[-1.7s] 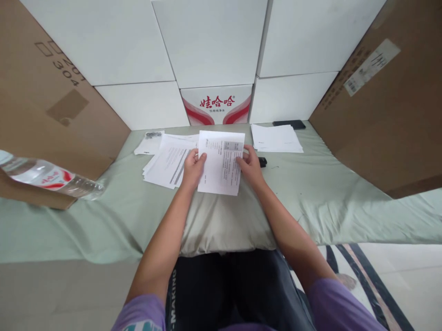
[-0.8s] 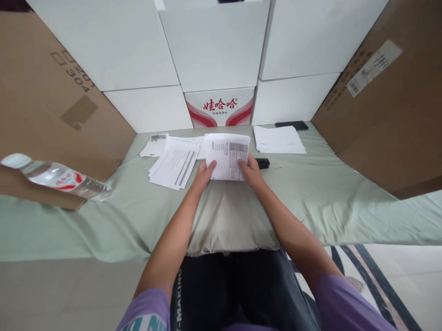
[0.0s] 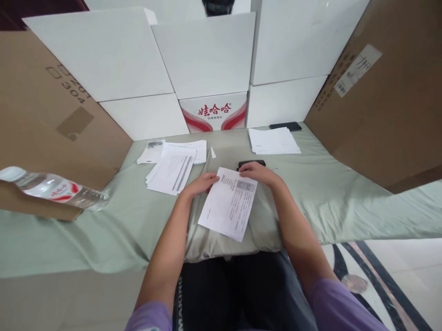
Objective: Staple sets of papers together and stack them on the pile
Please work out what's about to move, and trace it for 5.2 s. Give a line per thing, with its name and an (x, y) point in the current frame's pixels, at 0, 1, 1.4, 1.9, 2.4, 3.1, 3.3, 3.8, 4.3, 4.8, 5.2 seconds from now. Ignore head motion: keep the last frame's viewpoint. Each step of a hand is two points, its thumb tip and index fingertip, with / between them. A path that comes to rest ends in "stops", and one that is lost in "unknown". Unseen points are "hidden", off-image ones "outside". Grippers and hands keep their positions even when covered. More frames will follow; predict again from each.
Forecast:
printed paper set with gray block: (229, 203) (240, 201) stops
left hand: (223, 178)/(221, 183) (231, 189)/(229, 188) (232, 189)/(229, 188) (229, 187)/(228, 186) stops
right hand: (241, 175)/(239, 177) (252, 176)/(252, 178) (252, 176)/(252, 178) (258, 168)/(259, 171) (244, 146)/(242, 148) (243, 151)/(240, 150) (242, 153)/(239, 152) (241, 155)/(238, 154) (241, 153)/(238, 152) (236, 151)/(237, 149) (236, 149)/(238, 149)

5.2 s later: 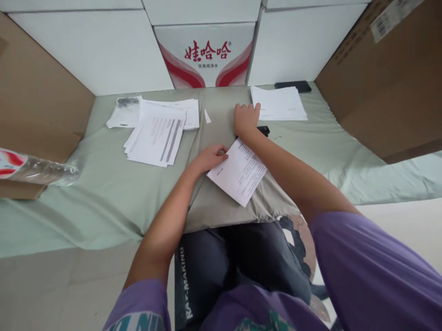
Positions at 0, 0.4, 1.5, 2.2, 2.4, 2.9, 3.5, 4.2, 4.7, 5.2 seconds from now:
printed paper set with gray block: (239, 171) (237, 172) (235, 171) (187, 117) (193, 115) (211, 114) (325, 45) (280, 100) stops
left hand: (226, 157)/(227, 155) (226, 157)/(228, 155) (224, 157)/(224, 156) (170, 125)/(166, 125) (175, 123)/(170, 123) (194, 126)/(189, 127) (204, 129)/(200, 130) (206, 133)/(203, 133) (208, 134)/(205, 134) (177, 136)/(160, 128)
right hand: (236, 111)/(238, 112) (238, 115)/(237, 115) (256, 93)/(253, 94) (219, 115)/(220, 122) (214, 110)/(216, 122) (228, 107)/(229, 111) (319, 76)/(313, 74) (280, 114)/(278, 110) (275, 116)/(273, 115) (285, 105)/(284, 95)

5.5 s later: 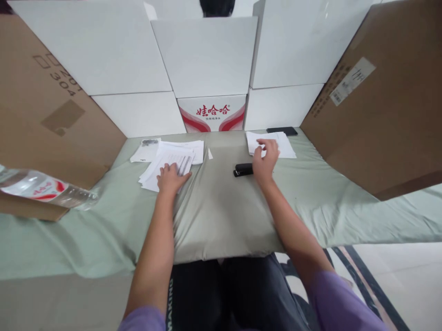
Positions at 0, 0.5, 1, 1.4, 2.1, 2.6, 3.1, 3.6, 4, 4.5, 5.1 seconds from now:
printed paper set with dark stripes: (172, 162) (172, 158) (211, 165) (224, 159) (217, 156) (207, 164) (208, 164) (207, 169) (211, 164) (206, 167) (214, 178)
left hand: (190, 173)/(177, 166) (174, 166)/(173, 171) (202, 170)/(205, 166) (188, 171)/(181, 164) (170, 154)/(171, 162) (192, 160)/(191, 157) (199, 164)/(196, 155) (199, 164)/(196, 159) (200, 165)/(198, 161) (181, 163)/(189, 159) (206, 168)/(208, 166)
right hand: (258, 150)/(253, 144) (208, 182)/(204, 180) (215, 168)/(213, 165) (233, 163)/(233, 156) (231, 159)/(227, 157) (218, 164)/(218, 160) (224, 161)/(232, 149) (226, 161)/(227, 160) (233, 158)/(232, 159) (223, 162)/(219, 159) (236, 153)/(232, 156)

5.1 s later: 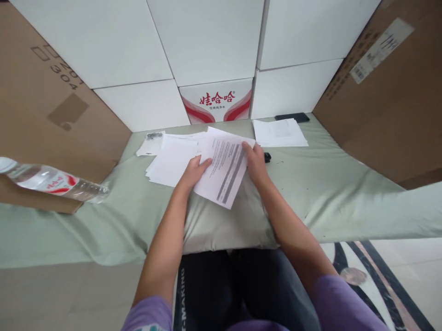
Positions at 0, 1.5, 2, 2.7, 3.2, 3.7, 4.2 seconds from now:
printed paper set with dark stripes: (223, 166) (241, 194) (240, 193) (239, 195) (238, 196) (237, 195) (237, 192)
black stapler: (267, 157) (249, 159) (256, 158) (260, 159) (261, 158) (260, 158) (256, 159)
left hand: (212, 159)/(214, 157) (227, 186)/(226, 187) (228, 187)/(226, 189) (227, 185)/(227, 186) (228, 185)/(224, 187) (227, 185)/(225, 188) (225, 184)/(221, 187)
right hand: (244, 142)/(240, 146) (242, 140)/(242, 141) (244, 144)/(244, 144) (240, 144)/(238, 142) (241, 147)/(237, 146) (240, 142)/(238, 144) (244, 133)/(239, 135)

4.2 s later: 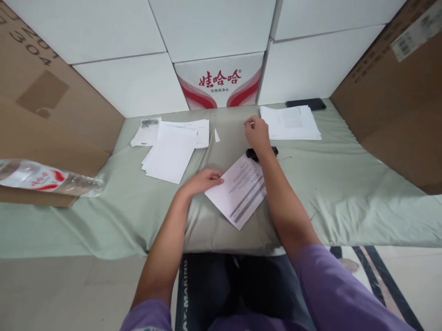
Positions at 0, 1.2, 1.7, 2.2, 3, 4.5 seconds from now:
printed paper set with dark stripes: (238, 190) (229, 143) (300, 113) (296, 110) (289, 117) (288, 120)
left hand: (225, 181)/(222, 184) (203, 157)/(203, 156) (196, 160)/(182, 146) (196, 161)/(187, 150) stops
right hand: (249, 123)/(244, 125) (240, 126)/(239, 133) (299, 126)/(302, 126) (307, 118)/(300, 119) (291, 132)/(286, 125) (301, 128)/(298, 117)

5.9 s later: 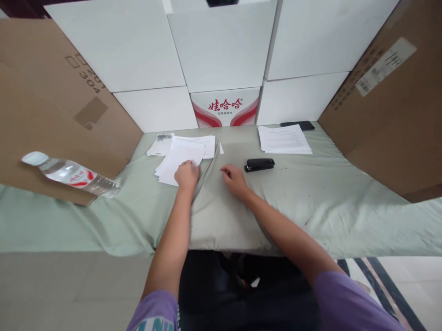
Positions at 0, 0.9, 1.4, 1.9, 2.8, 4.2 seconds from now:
blank white paper set: (180, 158) (221, 160) (227, 158) (227, 157) (226, 155) (215, 160)
left hand: (197, 166)/(192, 164) (198, 158)/(199, 161) (195, 166)/(192, 164) (195, 167)/(190, 165) (172, 154)/(170, 151) (206, 158)/(206, 158)
right hand: (225, 174)/(220, 172) (228, 163)/(226, 161) (234, 159)/(235, 159) (234, 159)/(235, 159) (233, 159)/(233, 159) (231, 165)/(231, 157)

